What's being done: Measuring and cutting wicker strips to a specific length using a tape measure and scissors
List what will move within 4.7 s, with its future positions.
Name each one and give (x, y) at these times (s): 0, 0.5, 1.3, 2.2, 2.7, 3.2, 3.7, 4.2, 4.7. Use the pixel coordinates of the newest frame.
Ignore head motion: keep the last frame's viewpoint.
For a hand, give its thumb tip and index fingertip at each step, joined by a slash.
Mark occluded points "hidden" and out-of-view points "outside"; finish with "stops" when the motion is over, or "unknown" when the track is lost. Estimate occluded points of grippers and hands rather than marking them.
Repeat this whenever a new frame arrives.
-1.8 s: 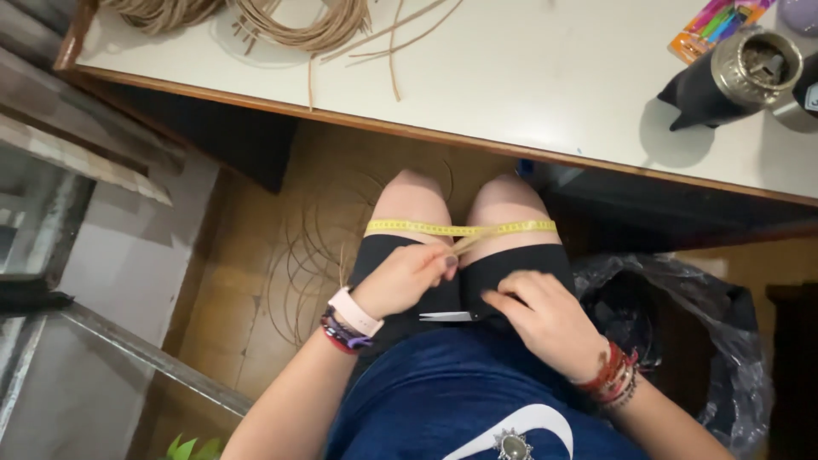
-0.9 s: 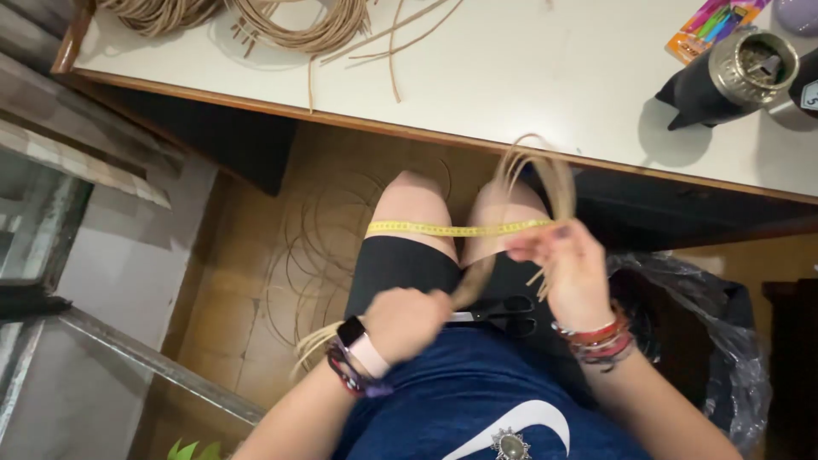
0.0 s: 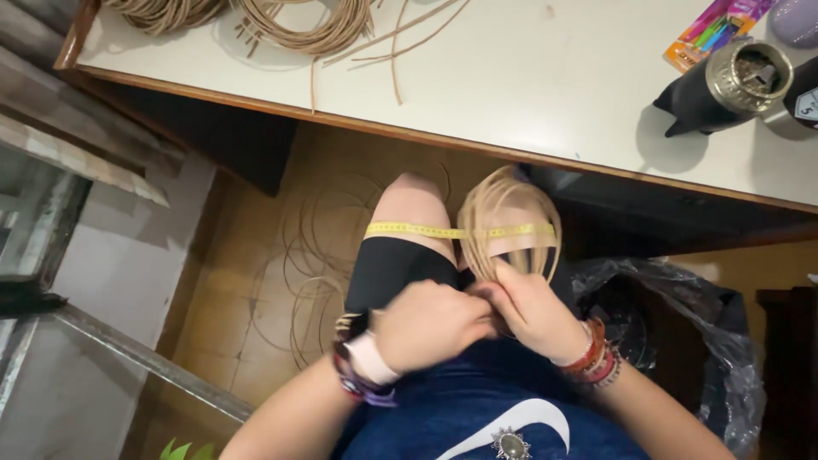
bundle of long tan wicker strips: (509, 230) (576, 212) (599, 204) (493, 266) (636, 195) (622, 216) (502, 283) (533, 215) (483, 257)
left hand: (493, 328)/(474, 323) (422, 284)/(405, 274) (476, 312)/(460, 309) (488, 306)/(466, 299) (502, 336)/(490, 320) (395, 222)/(395, 219) (432, 211)/(422, 210) (454, 268)/(441, 265) (478, 289)/(454, 285)
right hand: (478, 284)/(479, 290) (666, 221)/(630, 243) (637, 242)/(595, 235) (522, 277)/(498, 291) (560, 232)/(553, 245) (733, 248)/(707, 243) (605, 278)/(530, 276) (494, 270)/(522, 232) (509, 269)/(489, 231)

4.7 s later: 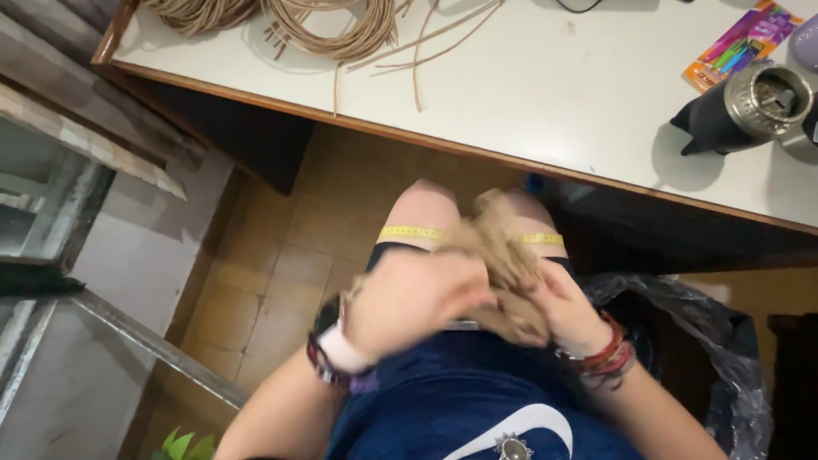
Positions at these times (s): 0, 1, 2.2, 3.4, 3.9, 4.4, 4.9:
bundle of long tan wicker strips: (498, 266) (545, 271) (514, 252) (515, 302) (532, 289) (519, 265) (517, 221)
left hand: (494, 297)/(469, 292) (436, 212)/(425, 215) (510, 285)/(507, 181) (444, 241)/(512, 194) (442, 223)/(445, 222) (506, 229)/(521, 217) (413, 197)/(434, 204)
right hand: (524, 279)/(504, 241) (619, 330)/(574, 279) (542, 336)/(541, 334) (550, 369)/(550, 359) (572, 353)/(593, 341) (561, 284)/(540, 250) (542, 234)/(550, 248)

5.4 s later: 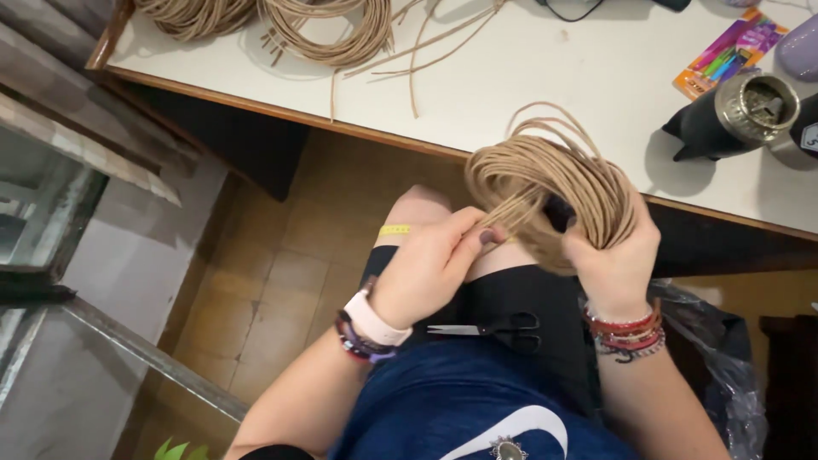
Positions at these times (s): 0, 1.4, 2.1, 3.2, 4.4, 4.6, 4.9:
bundle of long tan wicker strips: (550, 194) (505, 232) (520, 229) (496, 229) (487, 259) (487, 266) (491, 274)
left hand: (489, 230)/(497, 234) (517, 259)/(504, 226) (475, 279)/(440, 290) (517, 267)/(518, 246) (458, 187)/(442, 201) (486, 214)/(485, 223) (498, 225)/(502, 229)
right hand: (572, 224)/(600, 171) (525, 261)/(532, 250) (530, 267)/(531, 215) (521, 247)/(529, 233) (501, 293)/(488, 227) (517, 310)/(515, 224) (517, 316)/(499, 243)

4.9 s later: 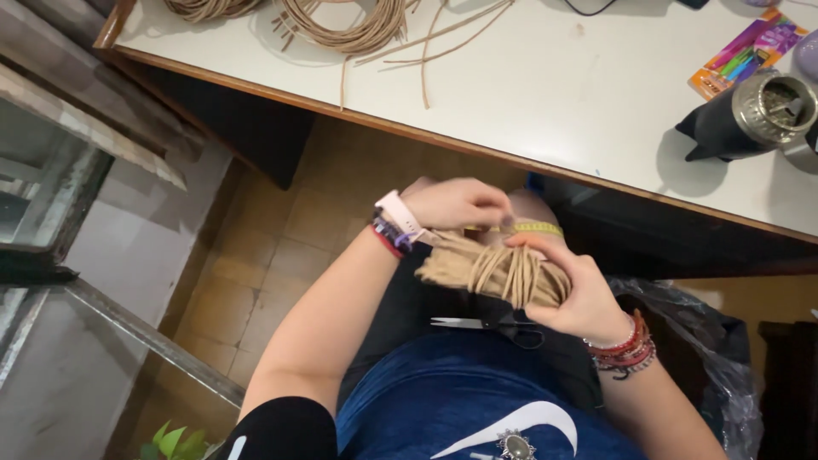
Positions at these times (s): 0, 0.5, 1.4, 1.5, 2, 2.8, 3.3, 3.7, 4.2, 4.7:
bundle of long tan wicker strips: (496, 270) (500, 228) (540, 211) (527, 216) (504, 205) (489, 258) (487, 252) stops
left hand: (505, 221)/(508, 225) (526, 264)/(527, 232) (486, 271)/(523, 279) (477, 286)/(540, 265) (423, 200)/(455, 222) (477, 272)/(481, 293) (486, 276)/(493, 295) (502, 272)/(494, 301) (494, 274)/(500, 296) (503, 269)/(510, 273)
right hand: (521, 312)/(506, 238) (525, 261)/(531, 221) (564, 239)/(591, 180) (554, 246)/(576, 187) (512, 234)/(546, 189) (524, 268)/(548, 216) (532, 233)/(521, 243) (521, 245)/(511, 256) (527, 253)/(501, 247) (495, 278)/(497, 237)

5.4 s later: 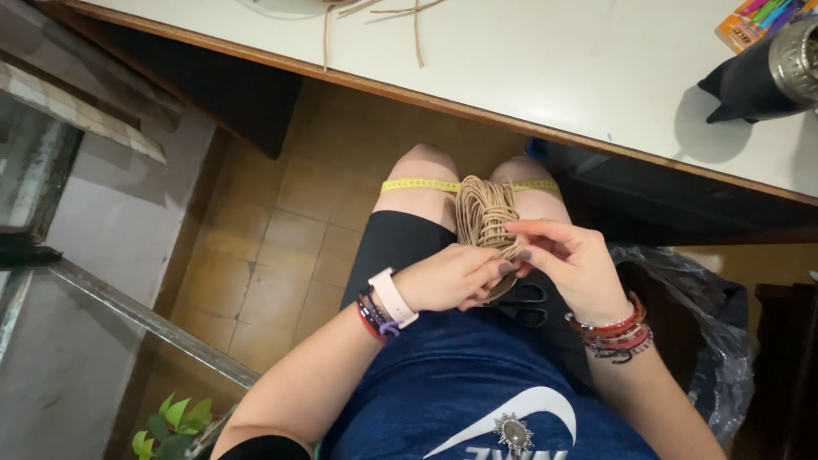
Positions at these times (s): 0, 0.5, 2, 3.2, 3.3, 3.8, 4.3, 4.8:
bundle of long tan wicker strips: (487, 230) (485, 224) (494, 250) (491, 250) (492, 250) (497, 252) (491, 257) (500, 256)
left hand: (510, 261)/(492, 290) (495, 250)/(489, 239) (486, 245)/(495, 243) (484, 254)/(472, 270) (489, 254)/(477, 270) (492, 244)/(486, 249) (507, 253)/(504, 245) (518, 255)/(518, 240)
right hand: (521, 250)/(510, 228) (519, 225)/(513, 222) (517, 253)/(521, 239) (505, 245)/(520, 244) (505, 251)/(517, 246) (535, 248)/(527, 243) (525, 251)/(521, 247) (561, 239)/(560, 234)

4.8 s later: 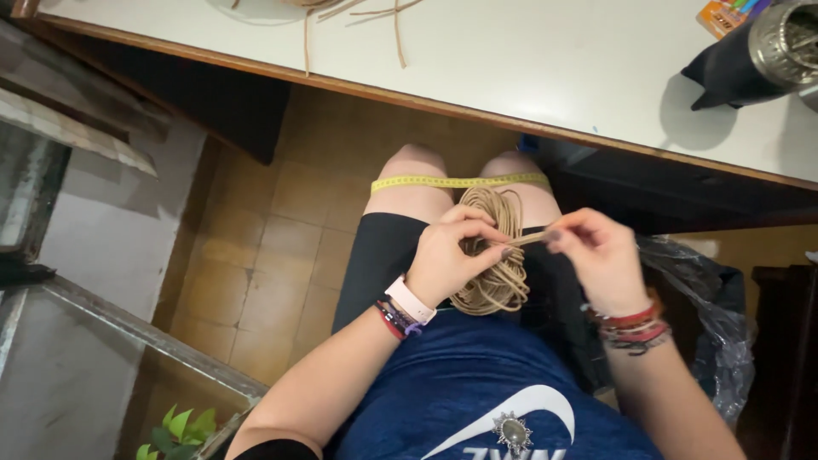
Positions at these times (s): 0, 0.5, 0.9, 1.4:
bundle of long tan wicker strips: (491, 250) (507, 252) (504, 248) (514, 256)
left hand: (508, 249)/(507, 234) (535, 259)/(536, 247) (528, 251)/(523, 243) (531, 250)/(520, 245)
right hand: (551, 231)/(550, 226) (543, 246)/(548, 254) (598, 220)/(591, 231) (564, 234)/(556, 243)

